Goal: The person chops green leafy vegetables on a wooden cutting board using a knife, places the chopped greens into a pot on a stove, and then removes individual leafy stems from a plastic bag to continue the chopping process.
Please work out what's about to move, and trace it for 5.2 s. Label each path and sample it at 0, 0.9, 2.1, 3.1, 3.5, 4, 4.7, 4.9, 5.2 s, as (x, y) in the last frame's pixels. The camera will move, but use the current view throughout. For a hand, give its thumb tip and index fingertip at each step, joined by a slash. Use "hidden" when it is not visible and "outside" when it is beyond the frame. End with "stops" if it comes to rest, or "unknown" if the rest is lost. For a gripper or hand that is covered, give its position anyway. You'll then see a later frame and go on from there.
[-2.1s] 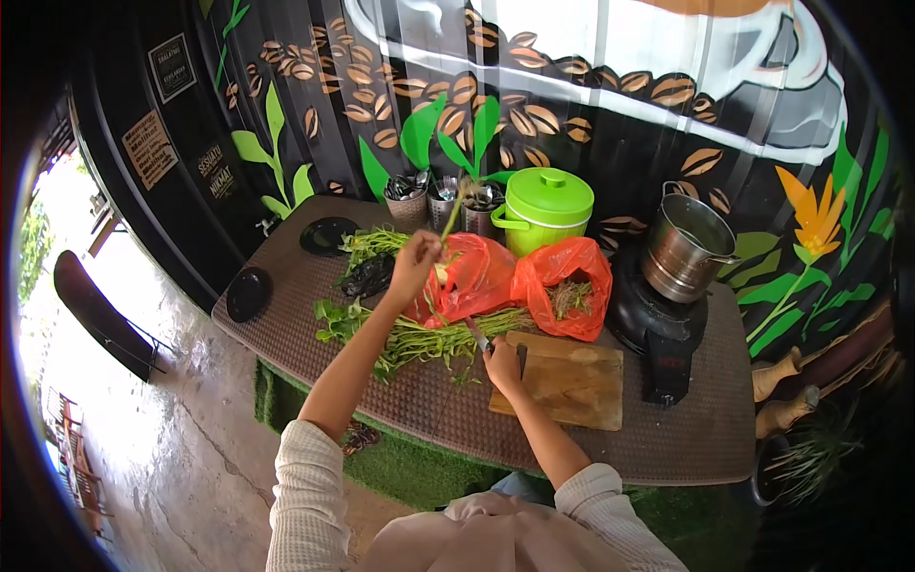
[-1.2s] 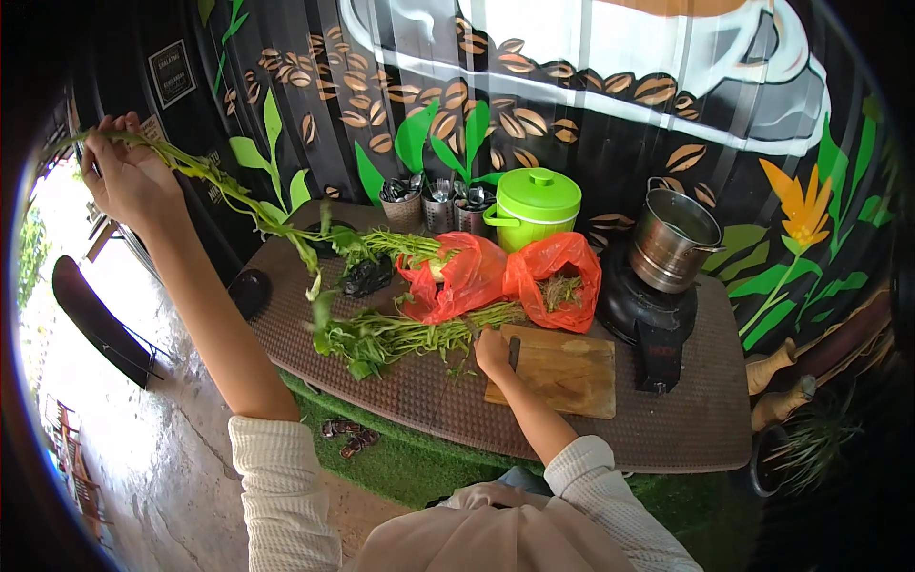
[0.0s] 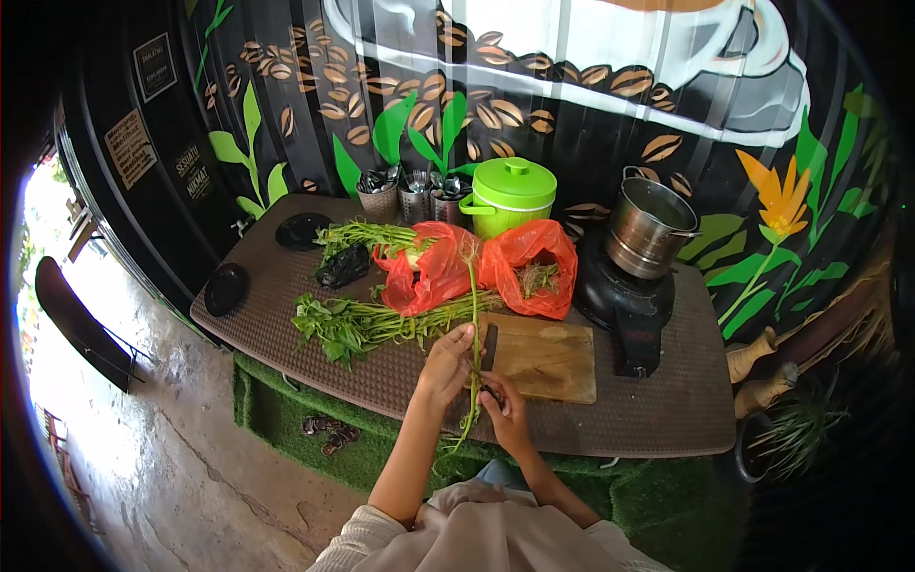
kitchen knife with black handle: (479, 378) (514, 339) (495, 341) (479, 360) (477, 357) (478, 325) (536, 239) (521, 267) (529, 304)
long leafy green stem: (476, 350) (508, 339) (471, 321) (467, 348) (473, 351) (473, 326) (489, 320) (486, 317) (505, 307)
left hand: (469, 326)/(479, 329) (500, 328)/(508, 326) (461, 295)/(471, 288) (458, 333)/(469, 322) (464, 336)/(472, 324) (460, 319)/(466, 305) (466, 294)/(469, 287) (459, 285)/(460, 279) (480, 272)/(486, 264)
right hand: (483, 393)/(482, 376) (518, 357)/(519, 335) (509, 344)/(496, 335) (484, 381)/(482, 358) (486, 376)/(486, 356) (491, 341)/(490, 323) (535, 247)/(549, 253) (510, 287)/(515, 295) (512, 327)/(512, 328)

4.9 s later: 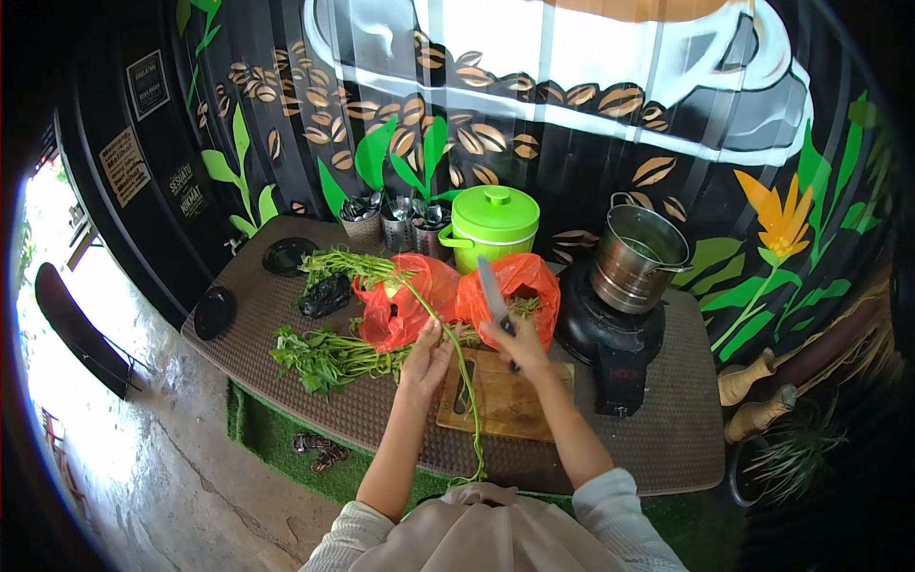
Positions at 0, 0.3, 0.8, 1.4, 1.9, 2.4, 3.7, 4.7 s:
kitchen knife with black handle: (499, 306) (504, 347) (518, 347) (495, 381) (500, 385) (506, 387) (516, 371) (508, 405)
long leafy green stem: (460, 357) (478, 350) (487, 354) (488, 363) (493, 367) (501, 375) (488, 381) (493, 384)
left hand: (433, 324)/(434, 318) (453, 313)/(460, 304) (484, 346)/(486, 344) (485, 355)/(487, 355) (487, 361)/(492, 358) (495, 369)/(500, 368) (471, 353)/(481, 344) (480, 358)/(493, 351)
right hand: (485, 328)/(492, 335) (484, 371)/(486, 370) (517, 371)/(515, 365) (503, 398)/(497, 387) (509, 402)/(502, 384) (512, 402)/(508, 383) (525, 387)/(522, 372) (511, 418)/(509, 395)

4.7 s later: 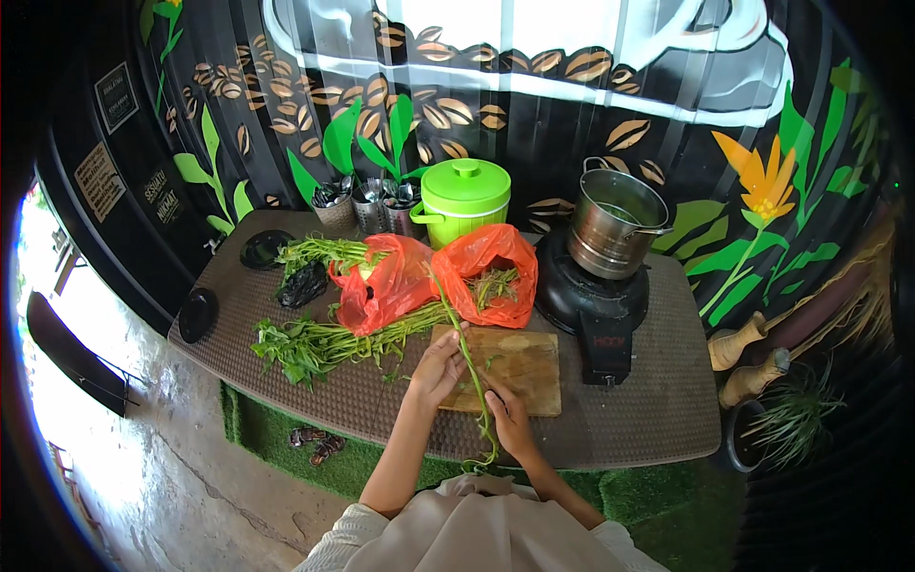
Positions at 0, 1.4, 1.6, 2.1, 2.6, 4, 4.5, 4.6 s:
kitchen knife with black handle: (485, 380) (496, 343) (489, 385) (480, 377) (484, 364) (493, 357) stops
long leafy green stem: (469, 360) (460, 355) (455, 353) (462, 346) (476, 347) (456, 330) (464, 330) (463, 328)
left hand: (453, 335)/(466, 327) (448, 332)/(454, 318) (438, 326)/(445, 312) (444, 325)/(450, 308) (473, 357)/(474, 341) (449, 336)/(452, 316) (479, 360)/(483, 348) (477, 356)/(481, 344)
right hand: (489, 394)/(486, 370) (506, 360)/(501, 345) (496, 396)/(488, 386) (490, 395)/(485, 373) (494, 384)/(488, 365) (483, 382)/(487, 387) (494, 376)/(504, 371) (493, 382)/(500, 375)

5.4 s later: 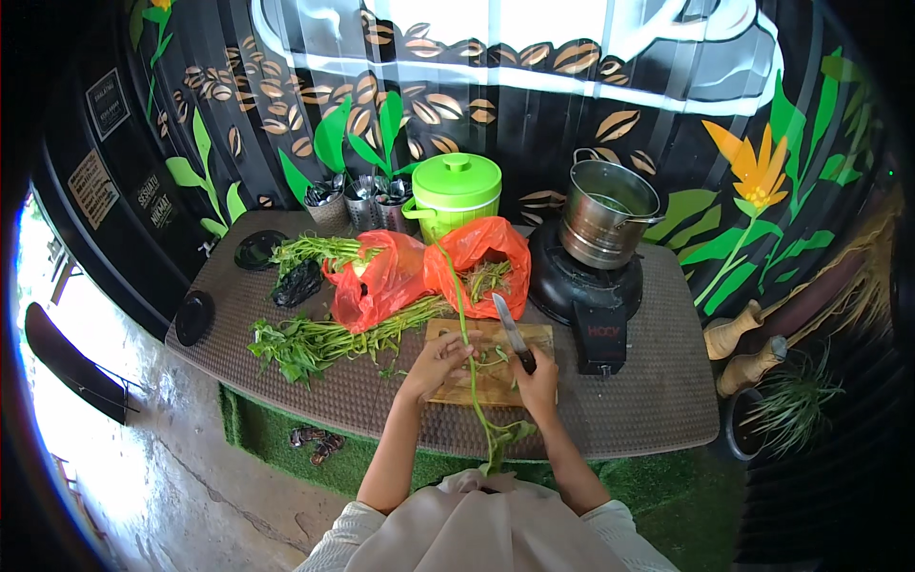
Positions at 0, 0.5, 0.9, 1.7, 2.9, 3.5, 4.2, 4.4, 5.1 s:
kitchen knife with black handle: (515, 336) (482, 377) (477, 378) (472, 358) (485, 361) (507, 354) (508, 356) (492, 361) (476, 358)
left hand: (474, 352)/(479, 338) (462, 346)/(466, 332) (456, 343)/(458, 333) (466, 351)/(470, 341) (446, 335)/(446, 326) (472, 352)/(472, 338) (467, 346)/(462, 339) (462, 342)/(456, 336) (463, 345)/(463, 342)
right hand: (509, 356)/(524, 358) (494, 384)/(487, 373) (482, 391)/(476, 375) (481, 383)/(481, 365) (478, 397)/(479, 399) (493, 383)/(505, 383) (518, 368)/(527, 347) (509, 383)/(508, 366) (485, 372)/(481, 356)

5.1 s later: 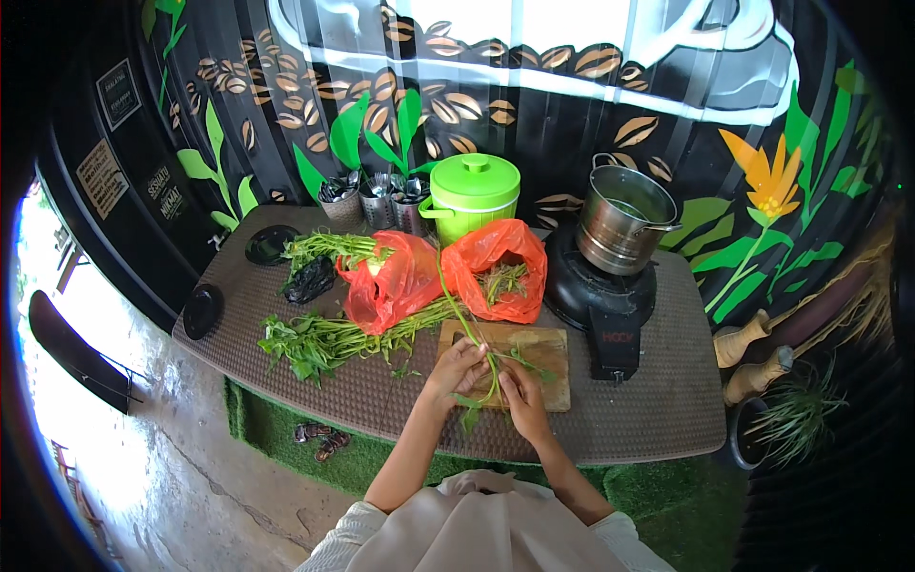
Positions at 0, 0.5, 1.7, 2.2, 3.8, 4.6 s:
kitchen knife with black handle: (495, 360) (499, 360) (518, 375) (511, 373) (503, 343) (503, 356)
right hand: (503, 375)/(499, 358) (503, 372)/(499, 356) (525, 388)/(521, 380) (519, 383)/(514, 367) (518, 346)/(511, 358) (515, 374)/(501, 358)

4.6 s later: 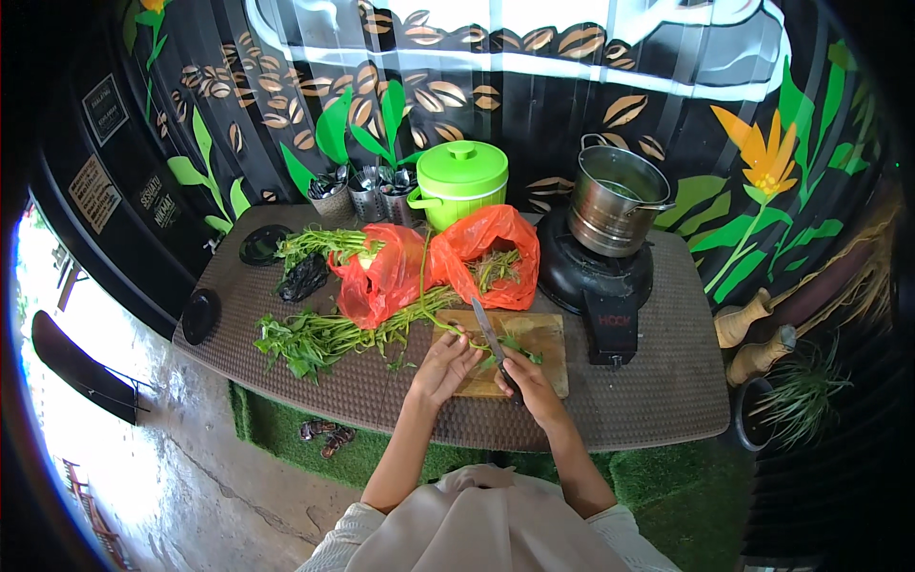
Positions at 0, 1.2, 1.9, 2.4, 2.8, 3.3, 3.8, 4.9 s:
kitchen knife with black handle: (495, 345) (497, 331) (510, 337) (501, 325) (501, 331) (513, 382) (519, 342) (501, 325)
long leafy green stem: (443, 325) (437, 322) (447, 324) (457, 326) (476, 319) (465, 344) (419, 329) (447, 342)
left hand: (462, 339)/(463, 332) (469, 343)/(467, 331) (483, 349)/(477, 338) (496, 367)/(495, 355) (496, 421)/(505, 414) (434, 307)/(451, 304) (445, 319)/(448, 314) (471, 335)/(469, 322)
right hand: (507, 363)/(493, 347) (508, 340)/(498, 343) (516, 359)/(513, 343) (512, 330)/(505, 331) (484, 353)/(490, 365) (512, 406)/(512, 401) (520, 349)/(509, 328) (495, 324)/(498, 310)

